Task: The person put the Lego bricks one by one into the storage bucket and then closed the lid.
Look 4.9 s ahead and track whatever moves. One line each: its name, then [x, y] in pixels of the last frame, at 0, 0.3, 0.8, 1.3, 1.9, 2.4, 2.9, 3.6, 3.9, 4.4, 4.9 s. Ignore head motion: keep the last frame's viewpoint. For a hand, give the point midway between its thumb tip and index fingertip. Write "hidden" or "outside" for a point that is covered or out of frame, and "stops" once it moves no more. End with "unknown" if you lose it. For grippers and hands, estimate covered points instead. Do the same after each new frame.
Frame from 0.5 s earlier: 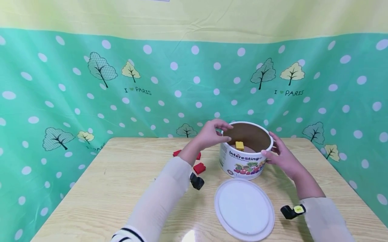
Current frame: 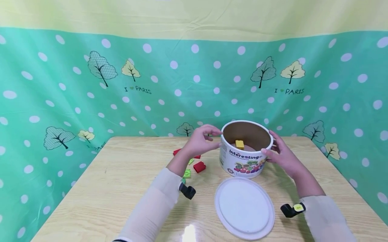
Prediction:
light blue Lego brick: hidden hidden [162, 181] [162, 181] [162, 181] [162, 181] [162, 181] [162, 182] [161, 182] [163, 178] [168, 170]
left hand: [220, 139] [212, 141] [196, 147] [184, 155] [169, 164] [161, 170] [160, 174] [160, 184] [160, 184] [160, 182] [167, 172]

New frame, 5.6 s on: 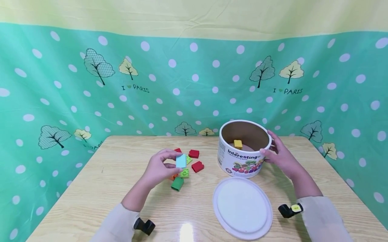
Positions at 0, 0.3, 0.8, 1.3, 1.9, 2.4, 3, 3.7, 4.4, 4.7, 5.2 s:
light blue Lego brick: [181, 161] [187, 158] [196, 150] [207, 146] [220, 139] [231, 136] [235, 143] hidden hidden hidden hidden
left hand: [179, 163] [186, 160] [196, 153] [207, 148] [220, 141] [232, 138] [234, 133] [224, 134] [213, 142] [208, 146] [198, 152]

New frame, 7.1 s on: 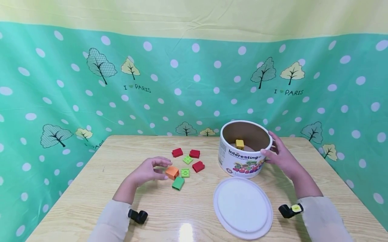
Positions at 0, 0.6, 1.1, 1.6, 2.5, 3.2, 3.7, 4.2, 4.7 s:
orange Lego brick: [172, 173] [173, 173] [173, 172] [177, 165] [195, 154] [209, 144] [221, 134] [232, 127] [241, 123]
left hand: [167, 172] [169, 175] [170, 173] [173, 165] [190, 155] [205, 145] [217, 135] [229, 127] [237, 122]

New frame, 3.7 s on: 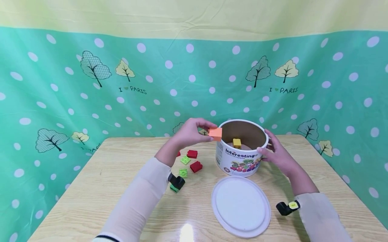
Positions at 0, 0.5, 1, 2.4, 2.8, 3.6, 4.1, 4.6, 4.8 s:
orange Lego brick: [215, 134] [226, 126] [235, 122] hidden hidden hidden hidden hidden hidden
left hand: [213, 135] [225, 126] [232, 121] [225, 124] [213, 129] [201, 144] [191, 154] [185, 160] [183, 163]

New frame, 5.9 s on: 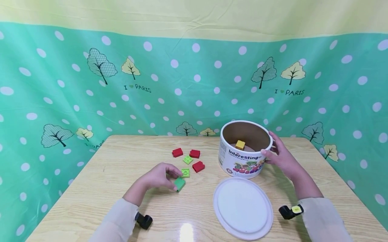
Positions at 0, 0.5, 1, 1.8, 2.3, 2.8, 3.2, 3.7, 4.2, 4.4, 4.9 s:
dark green Lego brick: [179, 184] [179, 184] [181, 179] [191, 167] [201, 159] [213, 148] [221, 140] [230, 132] [236, 127] [238, 126] [244, 148]
left hand: [177, 184] [177, 187] [178, 182] [189, 168] [199, 161] [212, 149] [220, 141] [230, 133] [237, 128] [238, 127] [239, 122]

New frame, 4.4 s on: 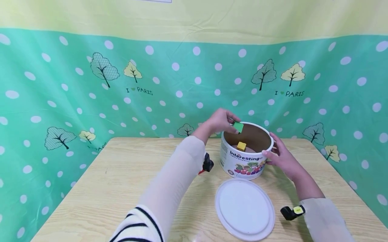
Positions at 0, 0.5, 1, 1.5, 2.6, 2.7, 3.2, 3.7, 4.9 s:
dark green Lego brick: [238, 127] [245, 148] hidden hidden hidden hidden hidden hidden hidden
left hand: [238, 128] [239, 123] [232, 128] [222, 137] [202, 153] [200, 154] [192, 161] [188, 170] [188, 177]

